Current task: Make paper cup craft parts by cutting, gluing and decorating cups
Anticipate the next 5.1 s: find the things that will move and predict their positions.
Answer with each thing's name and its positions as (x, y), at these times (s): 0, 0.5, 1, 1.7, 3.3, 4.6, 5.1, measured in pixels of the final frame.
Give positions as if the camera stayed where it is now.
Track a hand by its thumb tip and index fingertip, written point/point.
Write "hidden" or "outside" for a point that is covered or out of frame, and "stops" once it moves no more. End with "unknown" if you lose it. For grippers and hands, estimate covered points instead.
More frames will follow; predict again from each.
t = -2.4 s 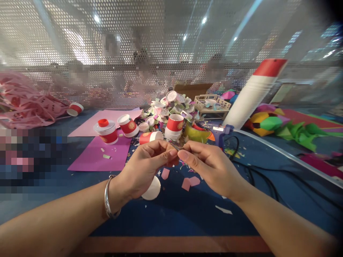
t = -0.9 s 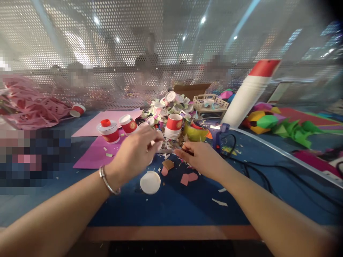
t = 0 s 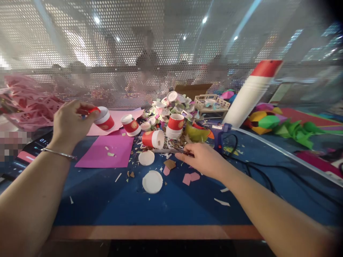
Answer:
red paper cup with white lid and red knob: (103, 119) (113, 129) stops
light pink paper sheet: (117, 119) (117, 119) (117, 119) (117, 119) (117, 119) hidden (123, 114)
left hand: (98, 113)/(94, 109) (110, 121)/(110, 116) (91, 111)/(95, 107) (118, 119)/(121, 116) (130, 130)/(135, 120) (144, 104)/(142, 102) (134, 94)/(132, 90)
right hand: (178, 154)/(191, 161) (177, 155)/(191, 161) (179, 155)/(191, 161) (179, 159)/(185, 160) (182, 152)/(187, 156) (181, 156)/(183, 160) (182, 157)/(185, 160)

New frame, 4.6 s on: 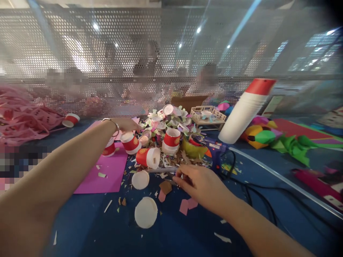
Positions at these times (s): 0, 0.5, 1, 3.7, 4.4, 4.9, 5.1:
lavender paper sheet: hidden (132, 123) (131, 123) hidden (139, 206) (149, 215) (149, 217)
light pink paper sheet: hidden (115, 129) (86, 141) stops
left hand: (139, 116)/(137, 113) (128, 106)/(126, 101) (119, 114)/(116, 111) unknown
right hand: (177, 178)/(179, 182) (178, 179)/(181, 183) (178, 178)/(180, 183) (177, 176)/(180, 180) (176, 194)/(179, 199) outside outside

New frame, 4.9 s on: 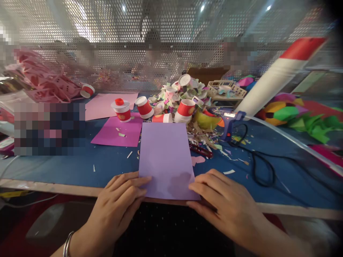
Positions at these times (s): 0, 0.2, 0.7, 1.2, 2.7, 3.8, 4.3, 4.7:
left hand: (139, 193)/(146, 195) (139, 193)/(148, 193) (149, 179)/(148, 189) (149, 177)/(144, 188) (150, 194)/(172, 181) (152, 206)/(179, 185) (149, 209)/(175, 187) (124, 213)/(148, 188)
right hand: (192, 199)/(191, 190) (194, 193)/(189, 190) (192, 182)/(194, 190) (189, 178)/(197, 189) (192, 184)/(187, 178) (188, 195)/(180, 180) (190, 198)/(184, 184) (192, 200)/(186, 185)

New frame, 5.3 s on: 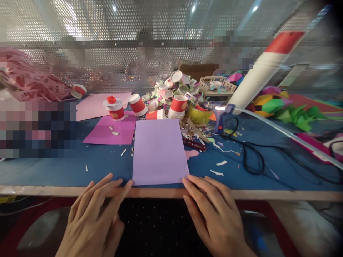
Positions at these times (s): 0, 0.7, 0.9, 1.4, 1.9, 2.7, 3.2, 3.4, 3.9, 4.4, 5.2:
lavender paper sheet: (159, 151) (160, 153) (157, 152) (155, 147) (191, 103) (167, 96) (170, 81) (175, 87) (180, 97) (168, 98) (187, 78)
red craft knife: (194, 145) (194, 145) (194, 145) (188, 140) (192, 141) (200, 126) (189, 126) (190, 125) (194, 123) (198, 121) (205, 118)
left hand: (115, 211)/(130, 185) (135, 181)/(137, 181) (132, 178)/(131, 179) (126, 167)/(127, 165) (153, 105)/(150, 99) (142, 98)/(133, 90) (135, 98)/(128, 90) (141, 100)/(127, 84) (163, 113)/(165, 115) (157, 108)/(158, 106) (156, 112)/(154, 106)
right hand: (190, 193)/(184, 180) (199, 187)/(191, 177) (204, 170)/(199, 165) (193, 144)/(191, 146) (198, 145)/(195, 145) (205, 132)/(204, 132) (187, 135)/(184, 130) (176, 124)/(183, 136) (183, 115)/(180, 119) (198, 110)/(195, 126) (208, 111)/(197, 122)

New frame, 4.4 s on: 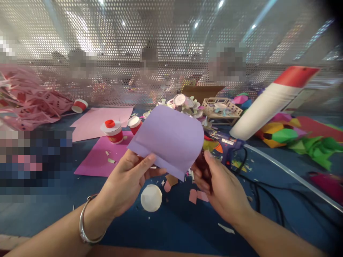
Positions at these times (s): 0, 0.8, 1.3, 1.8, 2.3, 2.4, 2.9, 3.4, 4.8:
lavender paper sheet: (169, 139) (192, 117) (199, 103) (197, 87) (177, 130) (172, 135) (166, 142) (175, 132) (172, 140)
red craft knife: (203, 164) (212, 170) (207, 174) (176, 179) (174, 178) (174, 177) (175, 177) (176, 176) (176, 175)
left hand: (156, 151)/(158, 146) (156, 152)/(154, 141) (155, 150)/(148, 144) (151, 149)/(144, 144) (163, 160)/(158, 155) (163, 160)/(159, 156) (162, 160)/(158, 156) (166, 163)/(161, 165) (171, 166)/(169, 169)
right hand: (203, 150)/(200, 169) (216, 163)/(202, 171) (211, 166)/(202, 175) (180, 179)/(177, 190) (181, 178)/(180, 194) (182, 178)/(180, 194) (182, 176)/(181, 193) (183, 175)/(185, 192) (182, 176)/(188, 192)

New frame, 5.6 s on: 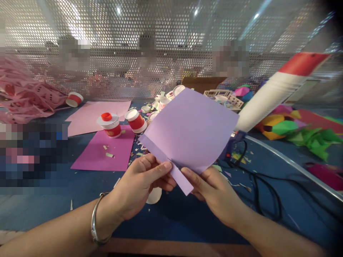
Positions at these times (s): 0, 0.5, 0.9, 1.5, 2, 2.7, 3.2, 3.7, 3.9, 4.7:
lavender paper sheet: (188, 136) (186, 138) (185, 139) (205, 129) (246, 113) (247, 104) (208, 165) (195, 144) (186, 139) (184, 138)
left hand: (174, 161)/(172, 172) (165, 152)/(165, 158) (166, 153)/(166, 161) (169, 156)/(167, 166) (172, 159)/(171, 171) (165, 151)/(163, 163) (157, 149)/(157, 156) (163, 158)/(163, 167) (166, 154)/(164, 167) (180, 167)/(174, 186)
right hand: (181, 168)/(185, 187) (183, 168)/(191, 191) (182, 167)/(185, 187) (183, 171)/(177, 179) (183, 169)/(176, 183) (184, 164)/(191, 189) (187, 166)/(186, 181) (182, 165)/(188, 184) (183, 166)/(191, 183) (183, 165)/(181, 182)

